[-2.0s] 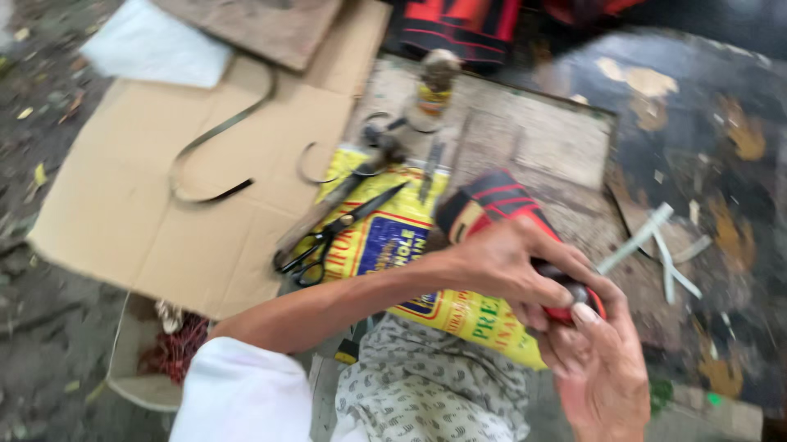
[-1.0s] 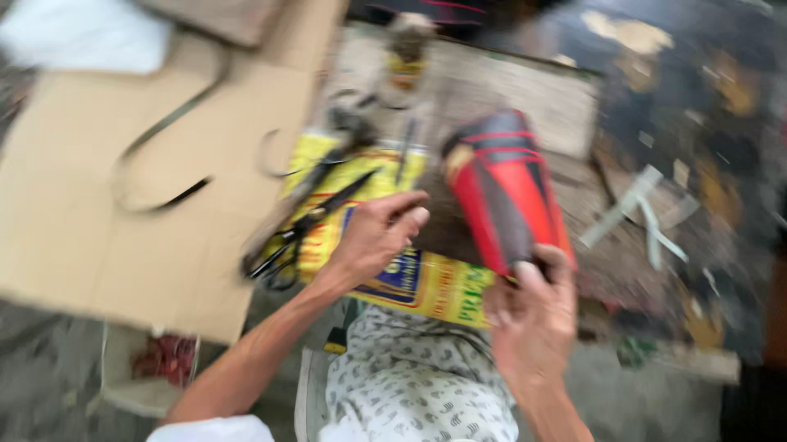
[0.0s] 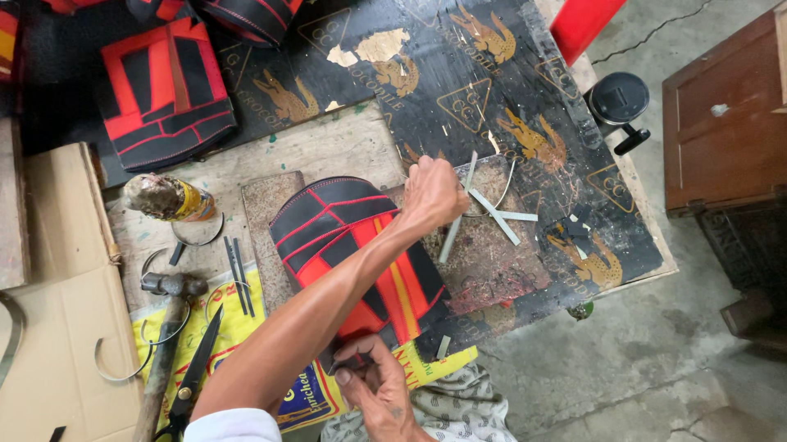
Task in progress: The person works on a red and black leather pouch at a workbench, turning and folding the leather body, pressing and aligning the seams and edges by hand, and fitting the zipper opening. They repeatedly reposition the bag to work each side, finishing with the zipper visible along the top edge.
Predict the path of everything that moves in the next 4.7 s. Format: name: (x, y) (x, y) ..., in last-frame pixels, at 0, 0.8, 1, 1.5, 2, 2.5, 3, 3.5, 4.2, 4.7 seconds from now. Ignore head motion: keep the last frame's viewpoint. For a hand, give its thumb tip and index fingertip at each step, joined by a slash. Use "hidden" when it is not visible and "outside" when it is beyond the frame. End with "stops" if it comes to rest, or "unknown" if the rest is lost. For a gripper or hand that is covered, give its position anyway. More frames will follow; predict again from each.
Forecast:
red and black leather pouch: (357, 258) (364, 258) (360, 255) (362, 250) (364, 242) (369, 240) (376, 239) (374, 239) (372, 244) (380, 242)
short black strip with pale backing: (457, 217) (297, 315) (317, 349) (372, 332) (378, 327) (383, 323) (389, 325) (387, 331) (390, 322) (397, 327)
left hand: (458, 194)/(449, 192) (285, 338)/(286, 322) (308, 372)/(313, 356) (359, 349)/(364, 343) (365, 342)/(370, 337) (373, 339)/(377, 334) (383, 347)/(386, 342) (378, 369)/(384, 364) (380, 359)/(385, 347) (386, 363)/(389, 356)
right hand: (342, 374)/(346, 359) (389, 331)/(380, 315) (384, 330)/(379, 309) (388, 333)/(382, 311) (391, 327)/(384, 307) (392, 321)/(391, 304) (395, 311)/(400, 296) (398, 303)/(407, 286) (404, 304)/(407, 280) (409, 300)/(421, 279)

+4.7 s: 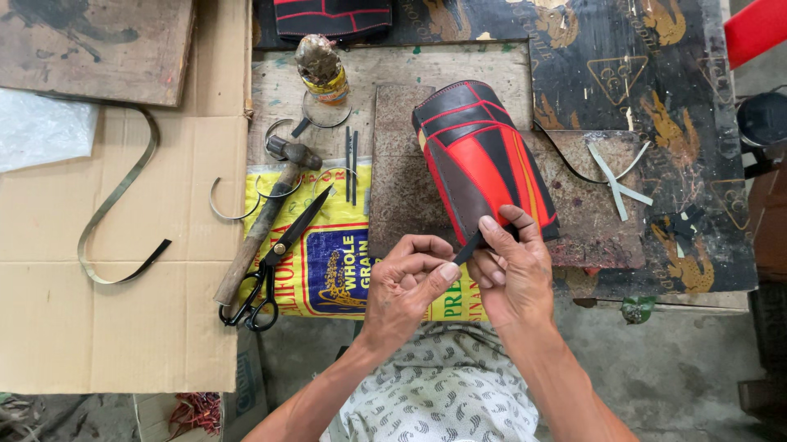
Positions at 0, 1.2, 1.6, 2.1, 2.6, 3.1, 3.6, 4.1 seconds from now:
red and black leather pouch: (482, 162) (483, 151) (485, 144) (499, 152) (506, 154) (518, 153) (523, 154) (527, 156)
short black strip with pale backing: (467, 249) (504, 233) (517, 226) (545, 223) (560, 223) (570, 217) (576, 216) (584, 215)
left hand: (453, 274)/(454, 271) (483, 253)/(486, 252) (500, 244)/(503, 237) (522, 233)/(521, 229) (537, 236)/(527, 235) (549, 233)/(536, 216) (556, 230)/(542, 212) (564, 222)/(550, 208)
right hand: (492, 225)/(507, 213) (539, 217)/(541, 201) (554, 198)/(558, 186) (594, 196)/(584, 206) (611, 200)/(595, 205) (628, 197)/(624, 217) (636, 197)/(631, 215) (633, 204)/(624, 218)

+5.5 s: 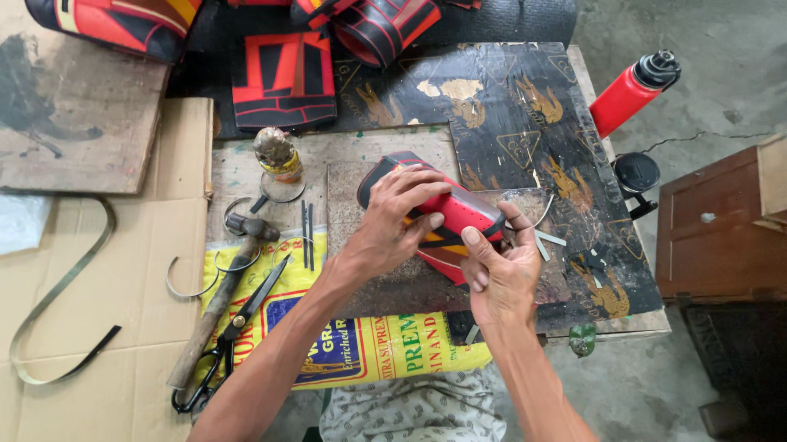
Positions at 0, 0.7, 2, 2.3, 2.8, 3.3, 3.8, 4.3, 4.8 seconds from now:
red and black leather pouch: (437, 211) (414, 231) (404, 245) (441, 230) (452, 238) (418, 223) (410, 206) stops
short black strip with pale backing: (440, 243) hidden hidden (460, 270) (463, 270) (439, 246) (418, 235) (418, 236) (422, 243)
black scissors: (236, 324) (236, 324) (236, 324) (236, 324) (236, 324) (236, 324) (265, 295) (256, 317) (286, 346)
left hand: (439, 222)/(448, 189) (405, 276)/(412, 238) (380, 232)/(345, 171) (400, 176)/(392, 156) (422, 176)/(413, 159) (470, 147)/(476, 138) (266, 302)/(264, 298) (232, 378)/(226, 359) (266, 416)/(258, 399)
right hand: (470, 236)/(504, 208) (449, 288)/(463, 261) (471, 293)/(470, 282) (528, 265)/(513, 247) (518, 262)/(525, 245) (458, 274)/(434, 275) (453, 250)/(450, 238) (411, 221)/(414, 204) (415, 230)/(407, 208)

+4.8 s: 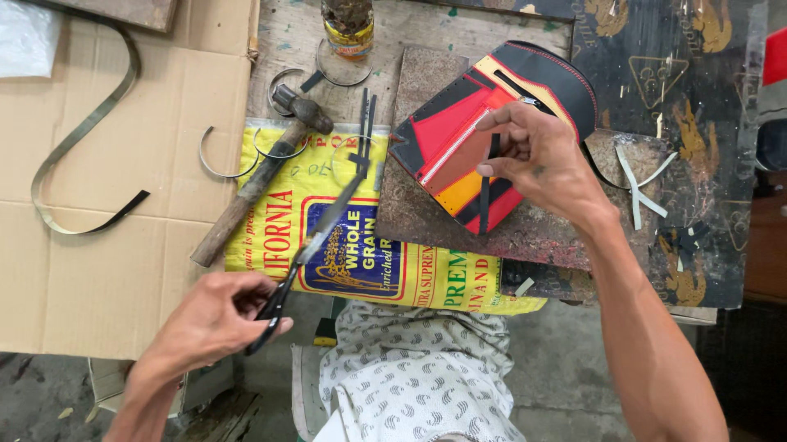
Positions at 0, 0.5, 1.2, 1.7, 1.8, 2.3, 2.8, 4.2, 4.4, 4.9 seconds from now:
short black strip with pale backing: (488, 184) (482, 167) (460, 158) (483, 196) (486, 200) (489, 197) (489, 193) (605, 232) stops
black scissors: (305, 255) (345, 219) (316, 241) (342, 254) (358, 247) (390, 229) (392, 227) (312, 212) stops
left hand: (278, 326)/(271, 306) (305, 291)/(301, 252) (280, 308)/(281, 270) (288, 306)/(293, 248) (298, 295)/(308, 240) (320, 266)/(342, 219) (320, 256)/(344, 223) (346, 242)/(340, 223) (422, 220)/(422, 196) (366, 200)/(359, 193)
right hand: (485, 165)/(483, 135) (462, 175)/(460, 148) (436, 174)/(432, 160) (472, 188)/(463, 149) (480, 192)/(474, 152) (480, 185)/(474, 150) (481, 176)/(473, 143) (631, 203)/(628, 175) (547, 229)/(543, 202) (438, 202)/(443, 160)

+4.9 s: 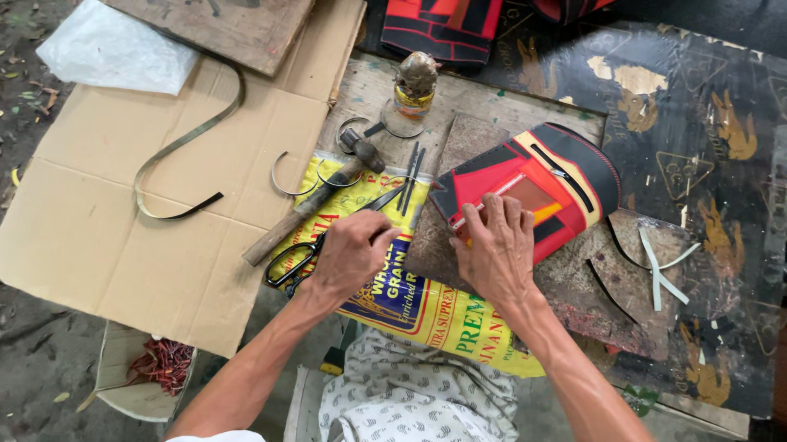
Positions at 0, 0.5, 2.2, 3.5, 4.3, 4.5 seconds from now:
red and black leather pouch: (529, 193) (533, 186) (559, 150) (493, 182) (516, 199) (522, 209)
long curved black and pale strip: (633, 262) (633, 262) hidden (659, 199) (695, 206) (695, 206)
left hand: (391, 231)/(387, 224) (445, 214)/(434, 189) (498, 145)/(507, 147) (440, 223)/(446, 193) (467, 270)/(474, 246) (465, 281)/(473, 260)
right hand: (457, 246)/(467, 208) (479, 222)/(473, 190) (500, 211)/(531, 180) (699, 217)/(692, 212) (509, 278)/(531, 219) (531, 266)/(551, 232)

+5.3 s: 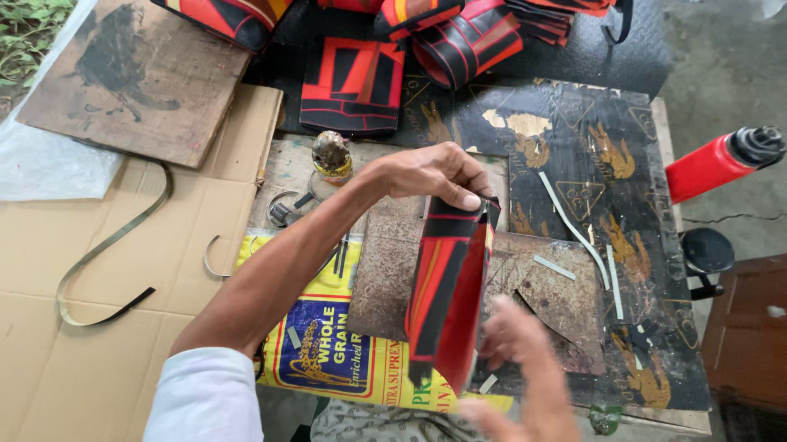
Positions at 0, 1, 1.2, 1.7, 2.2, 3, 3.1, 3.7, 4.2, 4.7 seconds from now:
red and black leather pouch: (450, 289) (434, 339) (434, 341) (437, 339) (436, 338) (439, 320) (450, 293) (443, 278) stops
left hand: (477, 211)/(487, 209) (442, 281)/(431, 259) (443, 278)/(423, 259) (441, 281)/(422, 258) (447, 275)/(425, 252) (436, 280)/(426, 238) (395, 386)/(393, 356) (367, 341)/(392, 316) (419, 333)/(424, 314) (430, 341)/(433, 318)
right hand: (475, 370)/(501, 292) (467, 281)/(465, 273) (466, 284)/(462, 272) (467, 289)/(456, 270) (473, 282)/(466, 268) (470, 246)/(472, 245) (481, 228)/(484, 233) (470, 209)/(488, 203) (477, 326)/(476, 279) (457, 342)/(464, 286)

